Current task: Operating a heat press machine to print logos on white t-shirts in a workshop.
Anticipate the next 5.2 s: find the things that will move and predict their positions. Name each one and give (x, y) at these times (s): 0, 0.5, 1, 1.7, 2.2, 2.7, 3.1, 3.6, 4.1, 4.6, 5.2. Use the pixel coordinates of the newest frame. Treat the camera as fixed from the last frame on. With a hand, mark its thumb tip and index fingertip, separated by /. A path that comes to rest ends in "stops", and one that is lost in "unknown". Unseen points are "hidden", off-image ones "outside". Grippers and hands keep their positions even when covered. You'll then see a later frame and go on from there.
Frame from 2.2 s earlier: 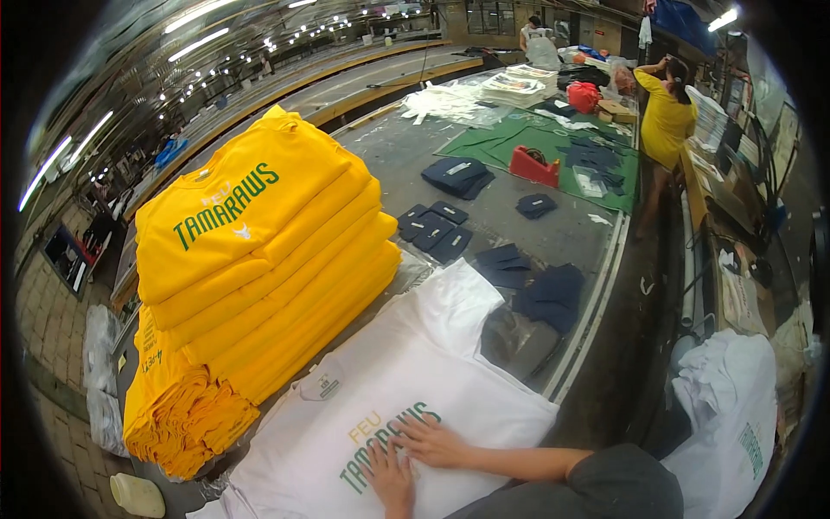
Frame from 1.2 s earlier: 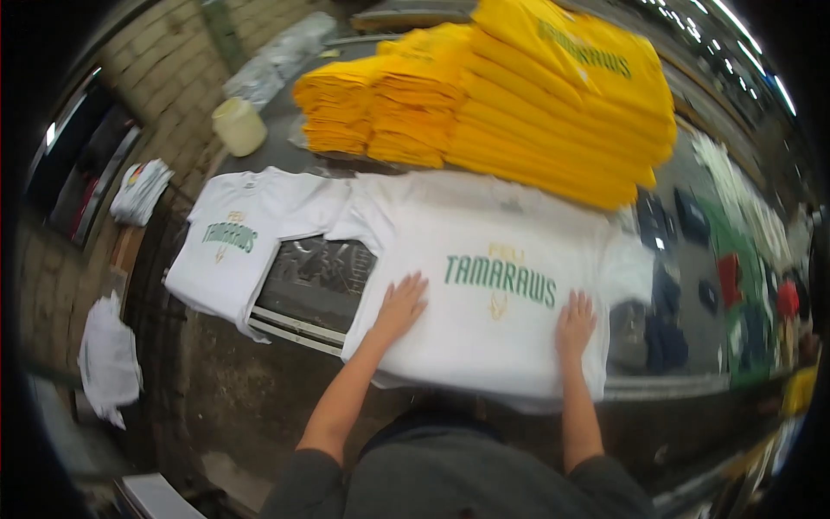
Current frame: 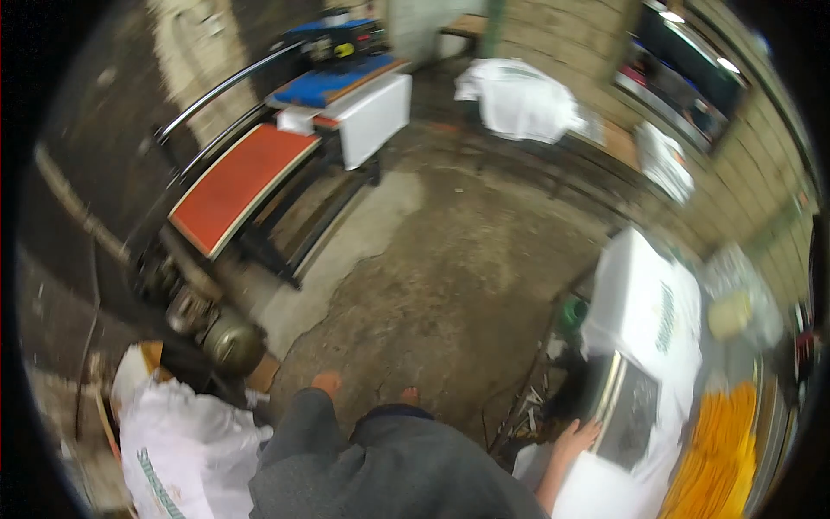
white FEU Tamaraws t-shirt: (175, 467) (175, 467) (175, 467) (198, 490) (179, 494) (152, 493) (141, 500) (158, 493) (184, 482) (185, 486) (169, 470)
left hand: (344, 383)/(339, 381) (329, 388)/(329, 383) outside outside outside outside outside unknown
right hand: (575, 421)/(592, 417) (449, 354)/(440, 341) (406, 316)/(397, 312) (317, 368)/(312, 364) (294, 379)/(290, 378) (255, 403)/(251, 404) (178, 402)/(179, 405) (139, 453)/(134, 458) (139, 450)/(135, 455) (135, 452)/(133, 455) (127, 423)/(120, 420)

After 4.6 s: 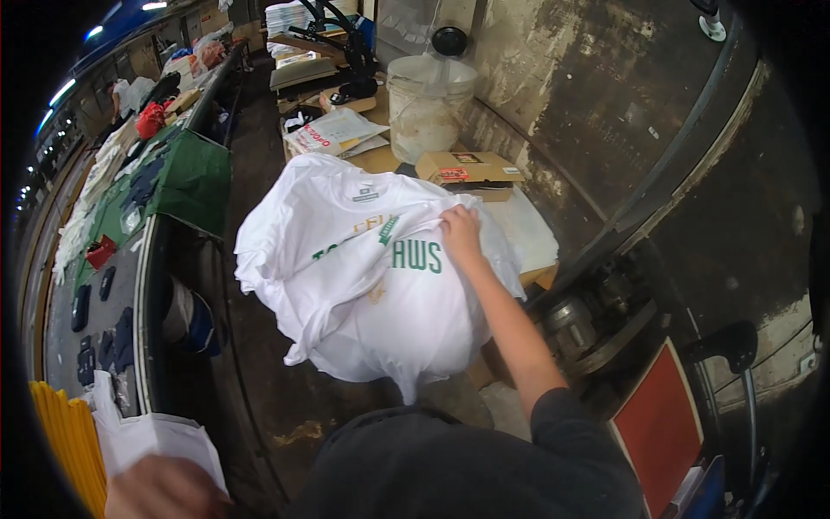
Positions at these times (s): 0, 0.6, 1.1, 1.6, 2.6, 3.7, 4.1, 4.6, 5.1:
white FEU Tamaraws t-shirt: (386, 275) (402, 347) (483, 444) (540, 511) (648, 518) (641, 437) (641, 443) (627, 441) (629, 436)
left hand: (267, 517)/(278, 509) (315, 349)/(326, 324) (400, 377)/(422, 380) (547, 389)/(561, 392) (664, 373)/(666, 365) (612, 408)/(603, 409) (628, 426)/(635, 413) (650, 390)/(657, 375) (648, 402)/(654, 382)
right hand: (444, 224)/(441, 218) (483, 357)/(490, 336) outside/(587, 510) outside unknown

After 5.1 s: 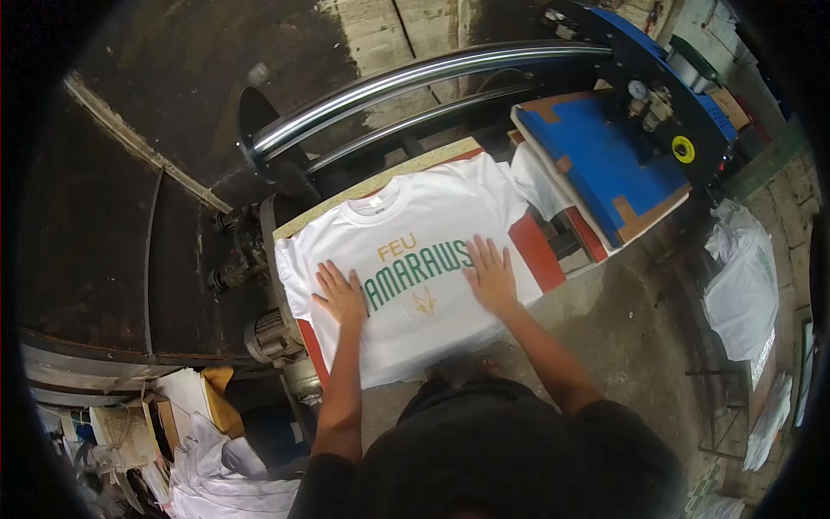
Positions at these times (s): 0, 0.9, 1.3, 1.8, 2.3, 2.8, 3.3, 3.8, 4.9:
blue heat press head: (635, 143) (635, 143) (625, 138) (571, 148) (469, 174) (432, 220) (398, 206) (398, 206) hidden
white FEU Tamaraws t-shirt: (538, 182) (538, 182) (538, 182) (538, 182) (538, 182) (538, 182) (538, 182) (538, 182) (636, 198)
left hand: (354, 274)/(329, 261) (353, 367)/(328, 358) (414, 436)/(411, 437) (402, 461)/(398, 455) (399, 487)/(394, 481) (396, 503)/(397, 500) (359, 458)/(361, 455) (387, 437)/(388, 433) (597, 238)/(593, 242)
right hand: (468, 270)/(472, 243) (700, 192)/(703, 173) (686, 174)/(691, 170) (655, 192)/(662, 179) (605, 212)/(603, 204) (514, 309)/(530, 293) (467, 328)/(555, 274) (458, 353)/(538, 288) (621, 441)/(620, 435)

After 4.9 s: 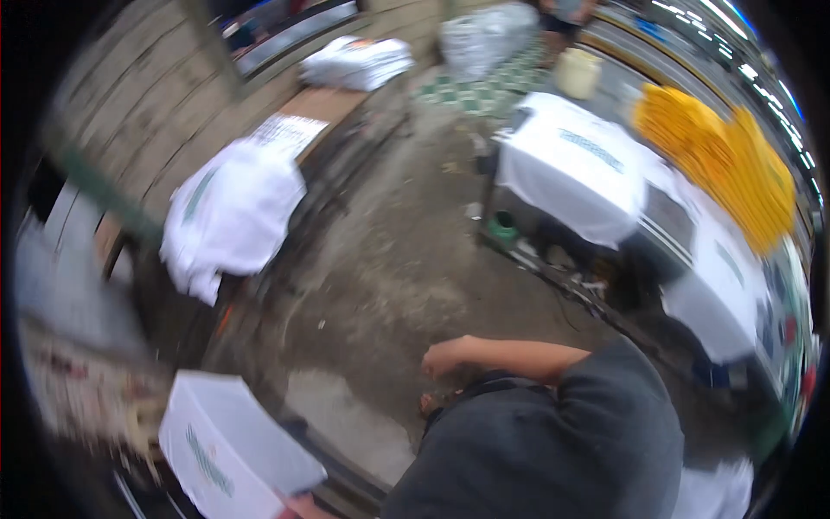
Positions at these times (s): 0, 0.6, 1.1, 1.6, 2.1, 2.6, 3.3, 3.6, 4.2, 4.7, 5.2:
white FEU Tamaraws t-shirt: (220, 454) (306, 381) (608, 197) (694, 167) (748, 147) (699, 246) (700, 238) stops
small stack of white FEU Tamaraws t-shirts: (577, 162) (577, 162) (577, 162) (577, 162) (577, 162) (577, 162) (561, 178) (573, 172) (670, 159) (735, 173) (693, 247)
left hand: (276, 482)/(280, 473) (186, 325)/(185, 310) (273, 118)/(267, 102) (536, 35)/(546, 37) (681, 62)/(682, 68) (647, 216)/(642, 223) (551, 115)/(554, 103) (544, 120)/(545, 116) (540, 38)/(535, 38) (691, 115)/(689, 110) (671, 180)/(671, 174)
right hand: (435, 374)/(429, 371) (394, 292)/(389, 307) (656, 226)/(637, 234) (791, 230)/(781, 224) unknown

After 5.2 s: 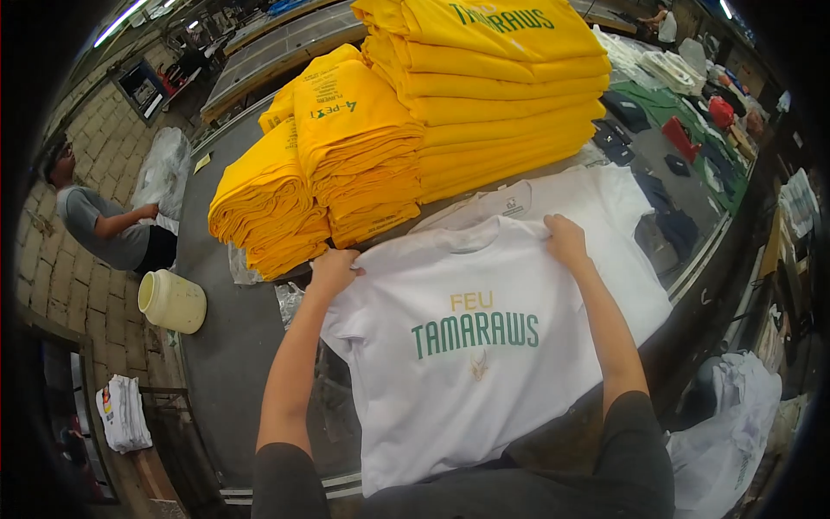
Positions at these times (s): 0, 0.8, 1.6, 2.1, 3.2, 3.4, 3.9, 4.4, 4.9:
white FEU Tamaraws t-shirt: (499, 205) (460, 269) outside outside hidden hidden hidden hidden hidden
small stack of white FEU Tamaraws t-shirts: (476, 344) (466, 352) hidden outside (226, 442) (244, 424) (259, 419) stops
left hand: (364, 275)/(358, 261) (355, 321)/(358, 308) unknown

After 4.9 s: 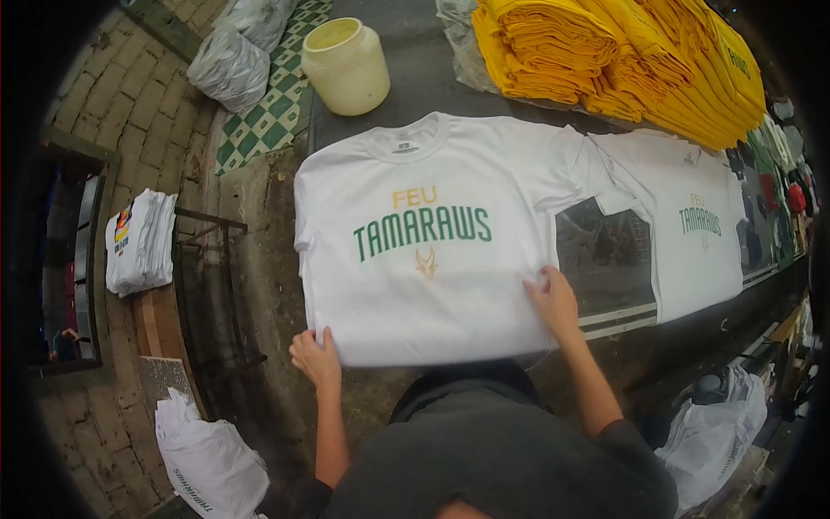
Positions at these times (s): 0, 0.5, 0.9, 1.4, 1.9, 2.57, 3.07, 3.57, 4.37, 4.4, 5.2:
small stack of white FEU Tamaraws t-shirts: (424, 240) (423, 248) (423, 244) (400, 255) stops
white FEU Tamaraws t-shirt: (207, 461) (207, 461) (207, 461) (207, 461) (207, 461) (207, 461) (207, 461) (219, 471) (216, 478) (215, 480) outside
left hand: (326, 331)/(313, 334) (321, 318)/(317, 324) (329, 324)/(316, 324) (342, 393)/(323, 390) (416, 478)/(423, 478) outside (205, 516)/(205, 515) (203, 501)/(201, 501) outside outside outside
right hand: (536, 280)/(549, 271) (560, 297)/(566, 299) (561, 289)/(569, 282) (378, 265)/(359, 245) (287, 451)/(279, 448) (217, 481)/(213, 482) (188, 462)/(179, 458) (188, 464)/(180, 459) (183, 474)/(187, 479) (183, 483)/(187, 487) outside

